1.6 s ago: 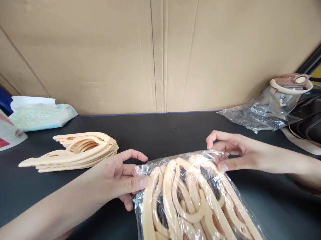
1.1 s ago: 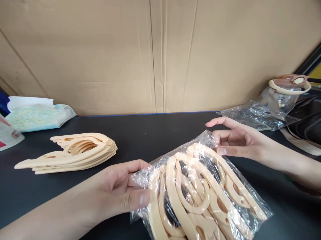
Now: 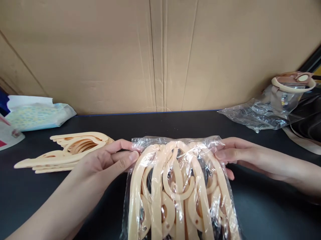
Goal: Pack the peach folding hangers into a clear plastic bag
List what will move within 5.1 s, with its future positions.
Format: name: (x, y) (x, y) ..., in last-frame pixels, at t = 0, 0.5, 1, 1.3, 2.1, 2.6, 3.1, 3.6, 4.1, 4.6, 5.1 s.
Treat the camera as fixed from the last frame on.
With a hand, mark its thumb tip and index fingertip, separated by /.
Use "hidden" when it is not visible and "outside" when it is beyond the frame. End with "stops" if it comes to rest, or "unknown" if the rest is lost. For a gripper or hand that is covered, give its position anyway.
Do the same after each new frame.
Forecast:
clear bag packed with peach hangers: (179, 192) (188, 148) (186, 124) (186, 124) (157, 116) (158, 119) (155, 121) stops
clear plastic bag: (252, 116) (252, 116) (252, 116) (252, 116) (252, 116) (231, 158) (239, 237) (194, 211) (178, 198) (188, 182) (185, 177)
left hand: (141, 153)/(137, 155) (143, 152)/(141, 134) (174, 171)/(185, 144) (202, 143)/(219, 121) (179, 131)/(168, 122) (176, 122)/(165, 110) outside/(211, 178) (167, 215)/(172, 166) outside/(149, 184) (153, 214)/(161, 168) (153, 205)/(156, 158)
right hand: (212, 158)/(225, 173) (211, 131)/(214, 140) (207, 164)/(195, 172) (209, 179)/(194, 182) (225, 133)/(214, 131) (233, 111)/(223, 121) (230, 146)/(225, 149) (226, 204)/(217, 210) (224, 225)/(200, 210) (190, 222)/(159, 184) (164, 188)/(144, 169)

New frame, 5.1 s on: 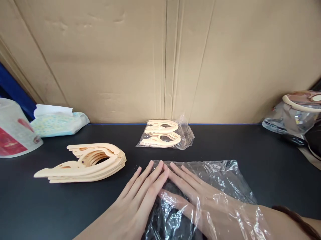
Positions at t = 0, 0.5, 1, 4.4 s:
clear plastic bag: (198, 200) (210, 201) (214, 212) (204, 221)
peach folding hanger: (86, 159) (86, 159) (86, 159) (252, 187)
left hand: (162, 229)/(167, 176) outside/(167, 176) (158, 194)/(162, 173) outside/(160, 183)
right hand: (174, 210)/(155, 187) (194, 217)/(174, 200) (193, 234)/(171, 215) (255, 189)/(233, 152)

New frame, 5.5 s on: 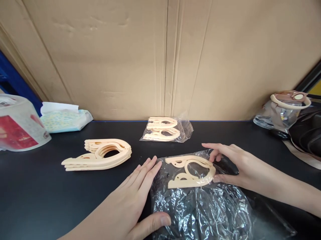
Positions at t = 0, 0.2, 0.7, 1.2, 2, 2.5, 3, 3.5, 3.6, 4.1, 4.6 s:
clear plastic bag: (198, 199) (196, 198) (193, 197) (195, 196) (198, 203) (199, 204) (198, 203) (200, 202) (200, 202) (199, 200) (197, 191)
peach folding hanger: (191, 171) (184, 171) (172, 172) stops
peach folding hanger: (100, 152) (100, 152) (100, 152) (100, 152) (100, 152) (93, 150) (97, 144) (216, 144) (239, 152) (262, 191) (239, 185)
left hand: (161, 215)/(161, 164) (162, 220)/(163, 165) (162, 203)/(161, 162) (163, 207)/(163, 161) (165, 208)/(164, 160) (161, 202)/(161, 159) (163, 196)/(161, 159) (161, 213)/(163, 161) (168, 236)/(165, 163) outside/(176, 172) (166, 223)/(176, 174)
right hand: (211, 176)/(201, 148) (205, 173)/(201, 148) (209, 171)/(197, 145) (224, 137)/(220, 129) (78, 177)/(92, 135) (83, 170)/(94, 125) (90, 160)/(98, 123) (210, 167)/(202, 124) (234, 168)/(225, 127) (269, 209)/(237, 164) (255, 208)/(217, 159)

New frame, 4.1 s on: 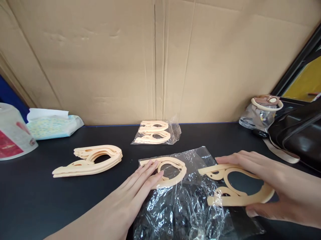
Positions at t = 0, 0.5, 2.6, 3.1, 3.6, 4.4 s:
clear plastic bag: (183, 197) (181, 190) (181, 194) (182, 201) stops
peach folding hanger: (237, 185) (217, 181) (170, 213) (168, 218) stops
peach folding hanger: (92, 159) (92, 159) (92, 159) (92, 159) (92, 159) (110, 145)
left hand: outside/(163, 173) (154, 223)/(163, 175) (158, 227)/(168, 179) outside/(165, 177) outside/(166, 176) (114, 157)/(113, 136)
right hand: (245, 202)/(218, 163) (232, 201)/(202, 159) (228, 222)/(204, 197) (234, 218)/(217, 209) unknown

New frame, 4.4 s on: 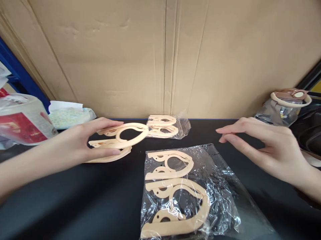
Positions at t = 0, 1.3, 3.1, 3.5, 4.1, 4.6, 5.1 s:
peach folding hanger: (120, 135) (220, 167) (178, 165) stops
peach folding hanger: (110, 154) (110, 154) (107, 150) (141, 142) (238, 189) (263, 183) (257, 188)
left hand: (124, 147)/(123, 127) (171, 176)/(173, 154) (107, 152)/(115, 135) (146, 156)/(148, 131) (240, 228)/(217, 147) outside/(218, 146) outside/(165, 168)
right hand: (227, 140)/(219, 135) (226, 182)/(210, 149) (220, 147)/(216, 128) (215, 159)/(211, 132) (239, 212)/(236, 145) (255, 202)/(263, 144) (258, 202)/(248, 148)

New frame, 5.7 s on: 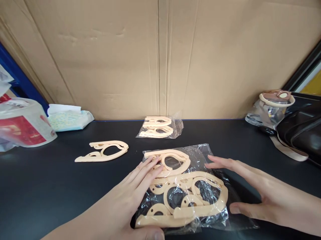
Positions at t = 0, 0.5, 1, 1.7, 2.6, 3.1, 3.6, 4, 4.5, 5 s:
peach folding hanger: (195, 199) (175, 200) (171, 203) stops
peach folding hanger: (104, 151) (104, 151) (104, 151) (119, 146) (251, 155) (207, 175) (193, 174) (187, 181) stops
left hand: (163, 234)/(160, 166) (168, 223)/(165, 166) (161, 231)/(163, 164) (123, 156)/(132, 138) (180, 185)/(178, 147) (168, 204)/(168, 157) (167, 196)/(169, 155) (170, 196)/(172, 158) (167, 195)/(167, 157) (168, 194)/(169, 157)
right hand: (227, 202)/(207, 164) (208, 192)/(195, 167) (211, 182)/(195, 159) (228, 169)/(220, 150) (252, 172)/(251, 131) (221, 188)/(211, 145) (218, 179)/(216, 140) (214, 179)/(202, 152) (214, 186)/(204, 153) (211, 187)/(201, 160)

